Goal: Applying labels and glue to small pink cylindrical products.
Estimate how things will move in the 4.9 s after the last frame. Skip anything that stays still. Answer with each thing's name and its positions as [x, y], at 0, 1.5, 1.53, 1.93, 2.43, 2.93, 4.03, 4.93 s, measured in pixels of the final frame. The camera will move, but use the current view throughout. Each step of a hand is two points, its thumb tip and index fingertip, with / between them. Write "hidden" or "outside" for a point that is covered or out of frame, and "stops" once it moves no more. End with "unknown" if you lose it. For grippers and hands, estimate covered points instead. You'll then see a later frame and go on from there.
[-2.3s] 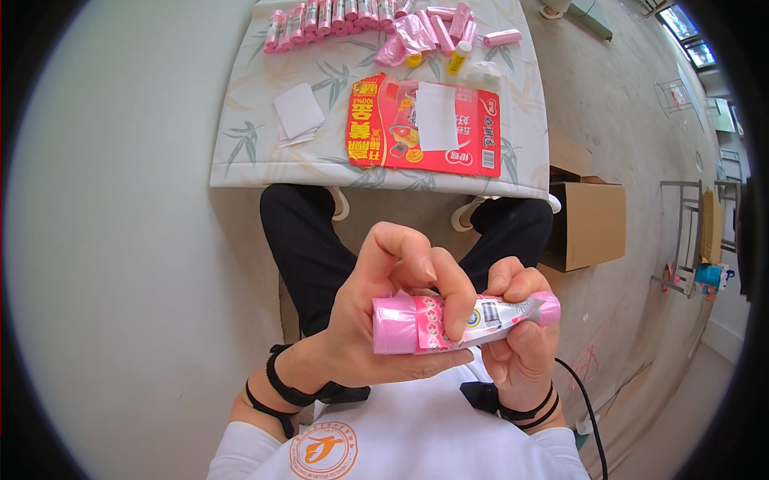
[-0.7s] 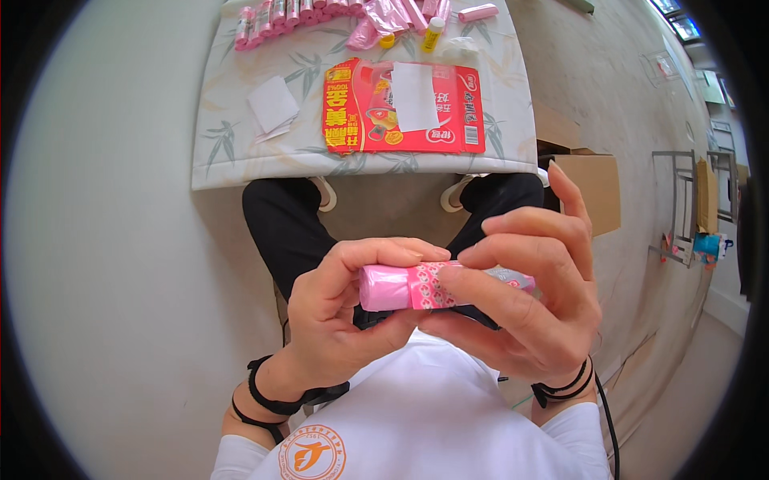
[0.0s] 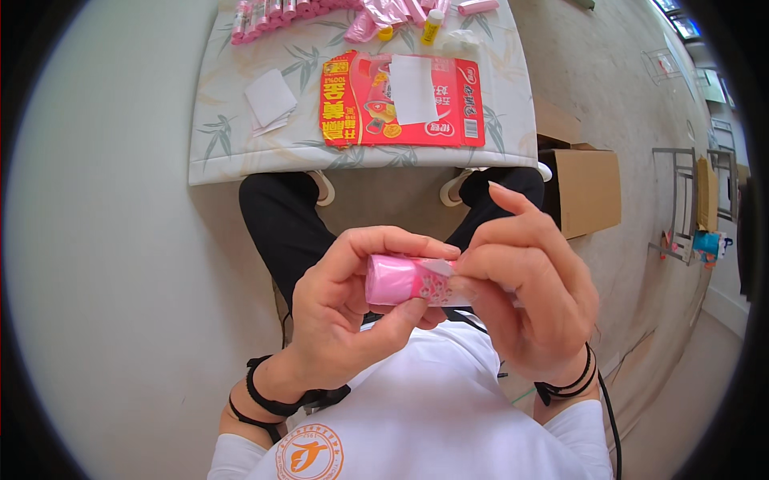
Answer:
pink roll with printed label: [442, 283] [478, 274] [478, 274] [474, 277] [477, 279] [474, 278] [482, 309] [491, 308]
left hand: [422, 309]/[420, 244] [442, 273]/[442, 235] [443, 271]/[442, 237] [443, 265]/[441, 251] [436, 276]/[422, 262] [428, 269]/[382, 229] [451, 332]/[394, 259] [466, 327]/[423, 206]
right hand: [455, 273]/[473, 265] [499, 272]/[512, 250] [498, 272]/[511, 251] [501, 275]/[512, 258] [506, 293]/[514, 266] [494, 297]/[498, 271] [509, 340]/[535, 306] [512, 331]/[535, 307]

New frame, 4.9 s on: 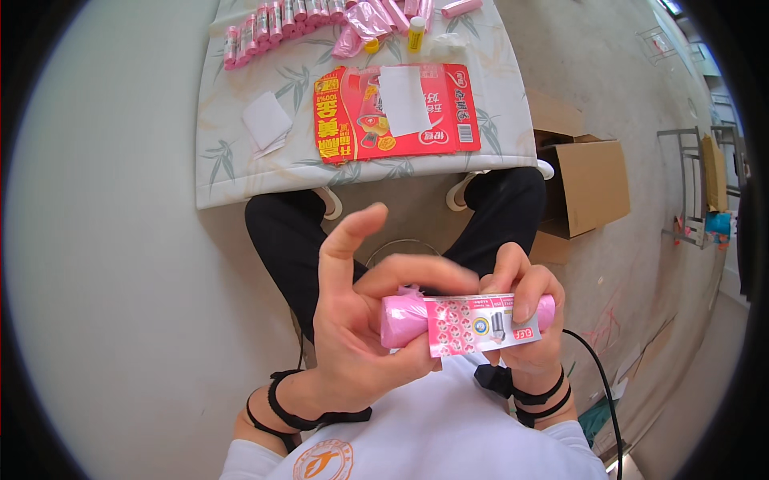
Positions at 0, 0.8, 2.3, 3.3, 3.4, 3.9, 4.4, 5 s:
pink roll with printed label: [469, 320] [473, 315] [466, 311] [434, 322] [429, 321] [423, 310] [413, 300] [424, 293]
left hand: [442, 340]/[391, 226] [439, 343]/[445, 280] [447, 310]/[434, 289] [386, 329]/[360, 308] [380, 326]/[352, 308] [382, 307]/[356, 284] [369, 296]/[339, 250] [384, 292]/[366, 254]
right hand: [497, 341]/[519, 316] [501, 337]/[518, 313] [495, 332]/[514, 307] [453, 358]/[463, 317] [452, 356]/[465, 313] [463, 317]/[475, 295] [451, 322]/[457, 271] [457, 297]/[471, 279]

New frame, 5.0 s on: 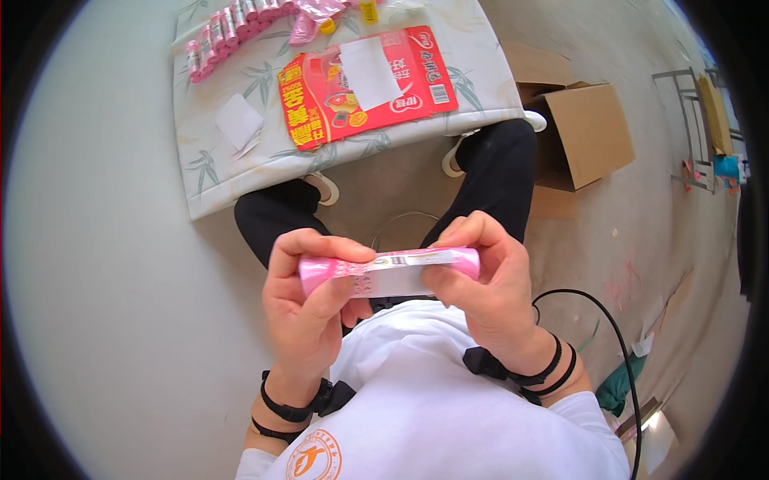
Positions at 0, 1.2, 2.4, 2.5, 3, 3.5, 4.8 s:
pink roll with printed label: [389, 272] [389, 270] [383, 297] [389, 293] [388, 273] [385, 266] [405, 311]
left hand: [342, 276]/[321, 238] [367, 268]/[321, 229] [374, 310]/[296, 252] [379, 315]/[305, 246] [363, 291]/[304, 225] [354, 279]/[300, 214] [403, 357]/[332, 251]
right hand: [429, 272]/[445, 250] [432, 282]/[416, 242] [418, 327]/[414, 294] [433, 343]/[424, 294] [400, 317]/[414, 266] [393, 305]/[411, 257] [421, 346]/[449, 297]

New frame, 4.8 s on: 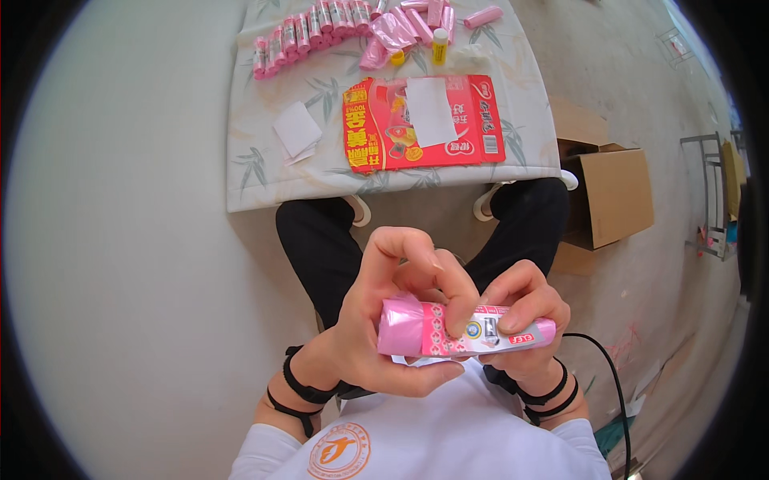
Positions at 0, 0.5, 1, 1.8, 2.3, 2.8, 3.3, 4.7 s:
pink roll with printed label: [465, 330] [467, 323] [462, 303] [460, 340] [453, 345] [447, 334] [439, 312] [403, 271]
left hand: [457, 368]/[428, 272] [452, 354]/[439, 265] [457, 326]/[454, 249] [451, 363]/[443, 291] [457, 371]/[448, 349] [445, 360]/[423, 338] [436, 331]/[392, 312] [355, 308]/[392, 200]
right hand: [463, 363]/[498, 323] [465, 353]/[496, 316] [469, 316]/[498, 288] [464, 366]/[498, 331] [462, 369]/[498, 348] [459, 351]/[483, 327] [444, 323]/[470, 309] [406, 299]/[404, 281]

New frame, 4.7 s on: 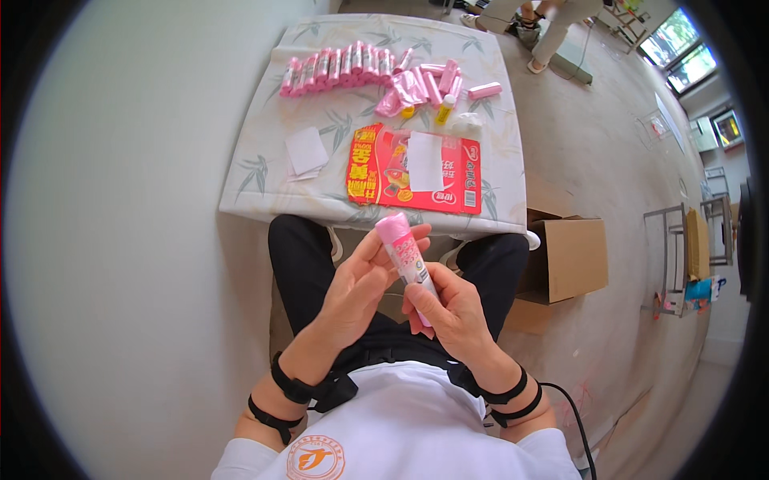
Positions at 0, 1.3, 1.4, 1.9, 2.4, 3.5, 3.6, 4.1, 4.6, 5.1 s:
pink roll with printed label: [408, 266] [401, 265] [402, 264] [393, 265] [388, 259] [398, 262] [397, 262] [383, 257] [363, 243] [361, 235]
left hand: [383, 273]/[404, 214] [369, 228]/[401, 214] [376, 225]/[405, 215] [364, 213]/[399, 214] [355, 202]/[398, 211] [417, 244]/[393, 201] [409, 242]/[393, 203] [349, 214]/[388, 208] [332, 206]/[377, 197] [337, 201]/[371, 196]
right hand: [405, 292]/[400, 282] [397, 294]/[391, 282] [397, 292]/[391, 279] [397, 285]/[383, 281] [401, 292]/[380, 279] [415, 292]/[380, 275] [412, 294]/[381, 270] [392, 284]/[374, 266] [374, 287]/[386, 241] [347, 311]/[373, 242]

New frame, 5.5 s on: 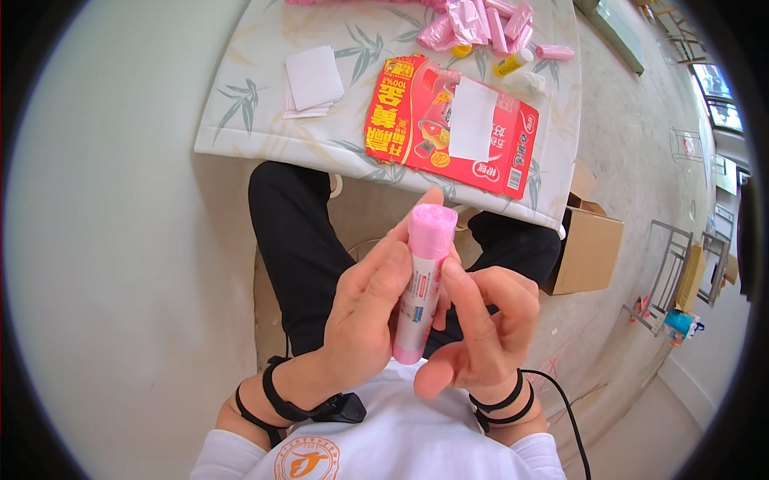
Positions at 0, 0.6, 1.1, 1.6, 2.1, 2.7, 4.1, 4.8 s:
pink roll with printed label: [421, 284] [428, 293] [439, 318] [436, 323] [440, 324] [436, 312] outside outside
left hand: [392, 242]/[433, 199] [406, 248]/[436, 206] [418, 257]/[463, 278] [421, 262]/[463, 292] [455, 323]/[472, 295] [438, 294]/[455, 284] outside/[316, 5] [408, 213]/[412, 226]
right hand: [404, 381]/[446, 269] [457, 345]/[496, 254] [455, 292]/[456, 217] [471, 264]/[450, 232] [466, 276]/[455, 236] [443, 266]/[443, 232] [562, 85]/[559, 94] [474, 26]/[478, 26]

